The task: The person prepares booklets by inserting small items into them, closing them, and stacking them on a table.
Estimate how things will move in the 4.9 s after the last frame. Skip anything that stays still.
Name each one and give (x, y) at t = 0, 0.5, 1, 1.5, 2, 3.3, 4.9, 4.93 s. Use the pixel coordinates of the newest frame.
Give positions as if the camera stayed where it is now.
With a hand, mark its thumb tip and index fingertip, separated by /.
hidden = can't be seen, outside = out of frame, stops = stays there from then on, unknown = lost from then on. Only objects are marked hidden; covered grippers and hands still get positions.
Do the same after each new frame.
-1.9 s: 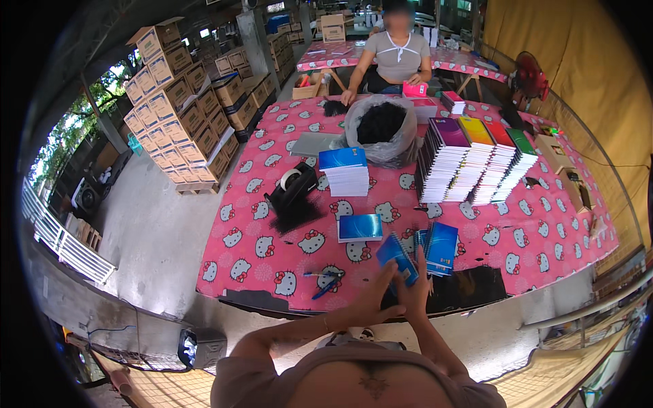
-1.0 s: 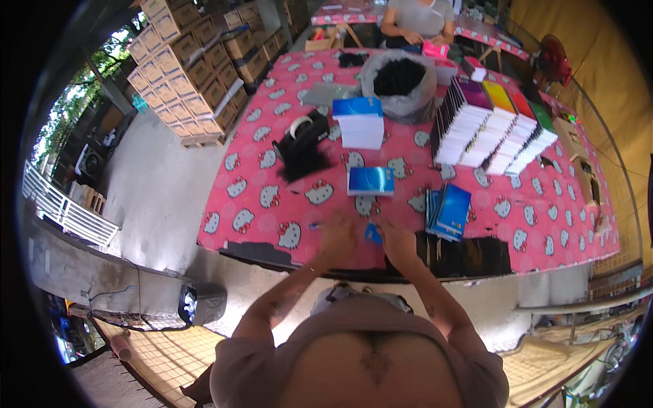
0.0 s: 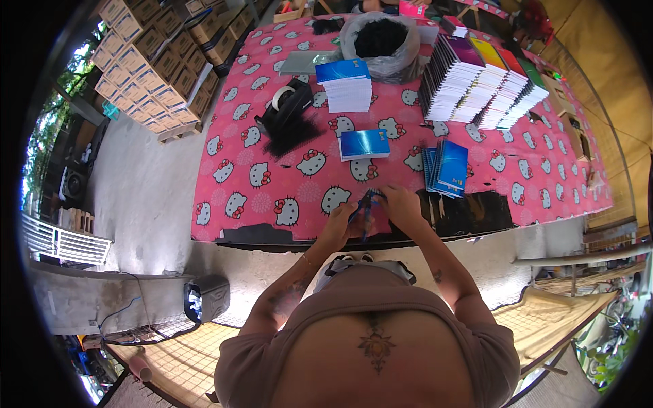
blue-handled pliers: (362, 211) (361, 211) (358, 208) (360, 201) (336, 197) stops
blue notebook: (382, 198) (383, 197) (383, 195) (384, 196) (440, 167) hidden (454, 156) (454, 156)
stack of blue spiral notebooks: (447, 169) (447, 169) (447, 169) (447, 169) (447, 169) (463, 230) (451, 164) (451, 164)
left hand: (355, 204)/(362, 211) (355, 201)/(364, 211) (350, 198)/(361, 204) (359, 207)/(358, 196) (421, 167)/(417, 146) (447, 243)/(476, 203) (419, 159)/(412, 144) (406, 158)/(402, 143)
right hand: (378, 199)/(382, 192) (379, 198)/(384, 193) (379, 196)/(386, 193) (379, 196)/(385, 193) (455, 153)/(448, 155) (448, 237)/(494, 239) (460, 143)/(459, 148) (463, 142)/(464, 144)

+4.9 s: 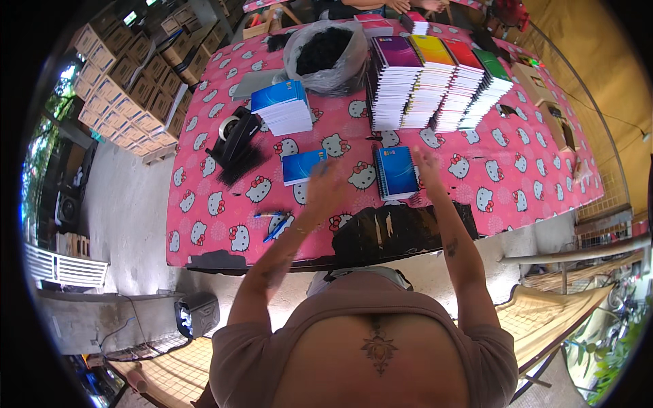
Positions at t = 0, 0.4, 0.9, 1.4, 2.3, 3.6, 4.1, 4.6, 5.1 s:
blue notebook: (304, 166) (300, 173) (327, 214) (329, 213) (328, 213) (311, 222) (315, 223) (323, 215) (309, 218)
black spiral coil: hidden hidden hidden hidden (297, 205) (302, 206) (315, 216) (321, 214) (305, 209)
left hand: (341, 180)/(335, 164) (304, 197)/(309, 183) (247, 178)/(244, 171) (269, 195)/(268, 187) (289, 205)/(290, 205) (304, 211)/(284, 174) (317, 222)/(305, 182) (329, 235)/(319, 187) (308, 225)/(311, 204)
right hand: (407, 150)/(412, 151) (336, 191)/(340, 175) (332, 218)/(332, 209) (332, 218)/(330, 211) (330, 218)/(329, 210) (312, 220)/(313, 214) (314, 223)/(310, 215) (319, 217)/(315, 203) (312, 226)/(311, 202)

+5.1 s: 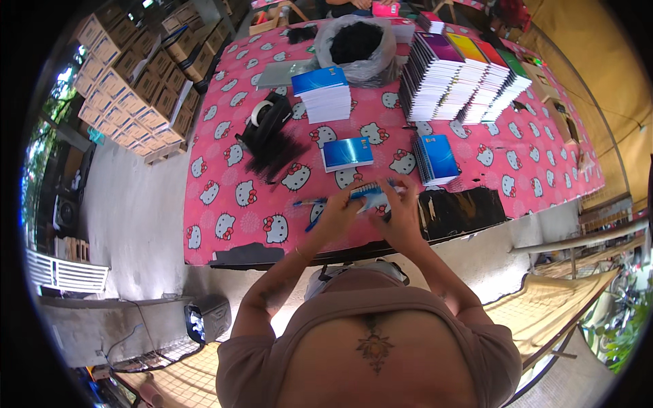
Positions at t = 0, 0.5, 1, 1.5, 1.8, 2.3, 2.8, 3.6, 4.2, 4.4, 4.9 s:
blue-handled pliers: hidden hidden (340, 219) (332, 212) (305, 218) stops
blue notebook: (371, 196) (354, 202) (357, 202) (357, 202) (363, 200) (436, 154) stops
blue notebook: (348, 152) (348, 152) (348, 152) (348, 152) (348, 152) (348, 152) (348, 152) (347, 150) (371, 183) (368, 205) (367, 205)
black spiral coil: (368, 187) (352, 196) (354, 195) (353, 195) (381, 178) (420, 154) (426, 158) stops
left hand: (368, 204)/(370, 183) (341, 206)/(336, 185) (328, 211)/(338, 212) (332, 216)/(332, 203) (346, 205)/(345, 190) (428, 159)/(420, 144) (376, 162)/(375, 147) (342, 163)/(346, 157) (354, 185)/(359, 174) (354, 208)/(355, 186) (304, 169)/(303, 159)
right hand: (376, 204)/(380, 178) (362, 199)/(361, 190) (359, 198)/(361, 192) (360, 199)/(361, 193) (364, 199)/(363, 191) (451, 168)/(450, 158) (465, 170)/(464, 162) (387, 205)/(382, 196) (377, 188)/(385, 170) (374, 207)/(381, 194) (373, 207)/(380, 197)

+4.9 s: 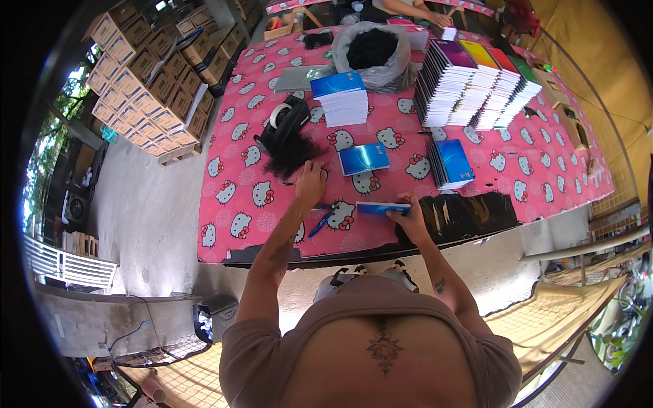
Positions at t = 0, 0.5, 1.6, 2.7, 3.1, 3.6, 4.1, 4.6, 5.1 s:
blue-handled pliers: (321, 220) (321, 220) (321, 220) (321, 220) (321, 220) (321, 220) (321, 220) (338, 223) (356, 225)
blue notebook: (384, 208) (384, 208) (391, 201) (393, 190) (397, 187) (389, 192) (382, 213) stops
black spiral coil: (318, 168) (344, 202) (365, 186) (392, 179) (405, 182) (390, 179) (378, 203) stops
left hand: (322, 171)/(322, 162) (353, 205)/(352, 200) (378, 216)/(364, 184) (407, 216)/(401, 175) (413, 208)/(407, 166) (396, 214)/(391, 189) (368, 210)/(371, 199) (349, 211)/(348, 193) (346, 216)/(355, 220)
right hand: (390, 210)/(396, 201) (388, 212)/(387, 205) (394, 200)/(395, 194) (397, 198)/(394, 189) (402, 193)/(401, 179) (381, 226)/(392, 181) (381, 210)/(379, 198) stops

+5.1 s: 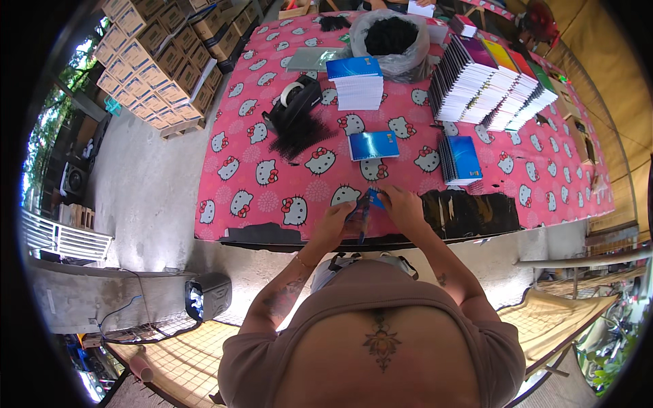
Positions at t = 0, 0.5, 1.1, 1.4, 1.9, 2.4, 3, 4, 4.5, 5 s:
blue-handled pliers: (359, 212) (350, 204) (343, 205) (340, 205) stops
blue notebook: (385, 201) (387, 202) (462, 154) stops
blue notebook: (373, 145) (373, 145) (373, 145) (374, 144) (402, 193) (391, 197) (390, 196) (395, 206) (386, 210) (385, 207)
black spiral coil: (381, 191) (386, 191) (448, 156) stops
black spiral coil: hidden hidden hidden hidden hidden (315, 139) (354, 184) (366, 194) (362, 196) (365, 185)
left hand: (349, 202)/(358, 207) (352, 209)/(351, 197) (376, 182)/(379, 169) (370, 164)/(375, 153) (345, 149)/(345, 142) (322, 150)/(321, 145) (359, 190)/(361, 184) (368, 198)/(367, 193) (366, 203)/(363, 194) (369, 201)/(365, 176)
right hand: (381, 196)/(382, 189) (389, 197)/(390, 188) (467, 146)/(473, 141) (469, 145)/(480, 135) (407, 199)/(413, 182) (395, 202)/(395, 194) (395, 200)/(394, 197) (406, 209)/(406, 202) (398, 212)/(398, 203) (394, 209)/(395, 203)

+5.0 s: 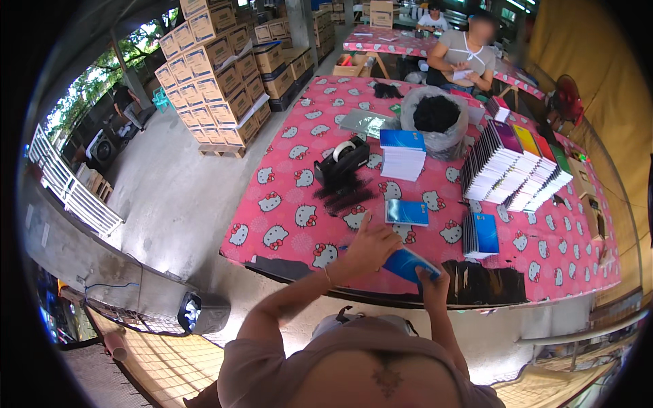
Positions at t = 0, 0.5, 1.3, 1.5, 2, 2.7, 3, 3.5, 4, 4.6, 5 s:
blue-handled pliers: (367, 259) (367, 259) (367, 259) (367, 259) (367, 259) (367, 259) (370, 257) (375, 254) (385, 265) (366, 249) (363, 251)
blue notebook: (411, 266) (434, 262) (433, 260) (427, 254) (416, 260) (420, 252) (412, 263) (409, 260) (406, 259) (419, 256) (487, 223)
black spiral coil: (398, 245) (420, 241) (421, 244) (417, 236) (410, 241) (423, 241) (413, 253) (409, 252) (406, 250) (420, 246) (472, 216)
left hand: (398, 259)/(399, 237) (422, 269)/(419, 229) (420, 262)/(416, 225) (419, 273)/(421, 236) (426, 294)/(430, 256) (427, 275)/(423, 242) (405, 260)/(412, 248) (377, 254)/(376, 239) (380, 253)/(388, 259) (365, 254)/(368, 241) (474, 228)/(474, 214)
right hand: (418, 271)/(419, 266) (435, 262)/(436, 260) (431, 260)/(428, 256) (428, 259)/(425, 253) (421, 270)/(425, 254) (411, 265)/(428, 239) (417, 263)/(422, 245) (410, 256)/(412, 251) (408, 257)/(411, 250) (424, 259)/(427, 249) (492, 253)/(507, 239)

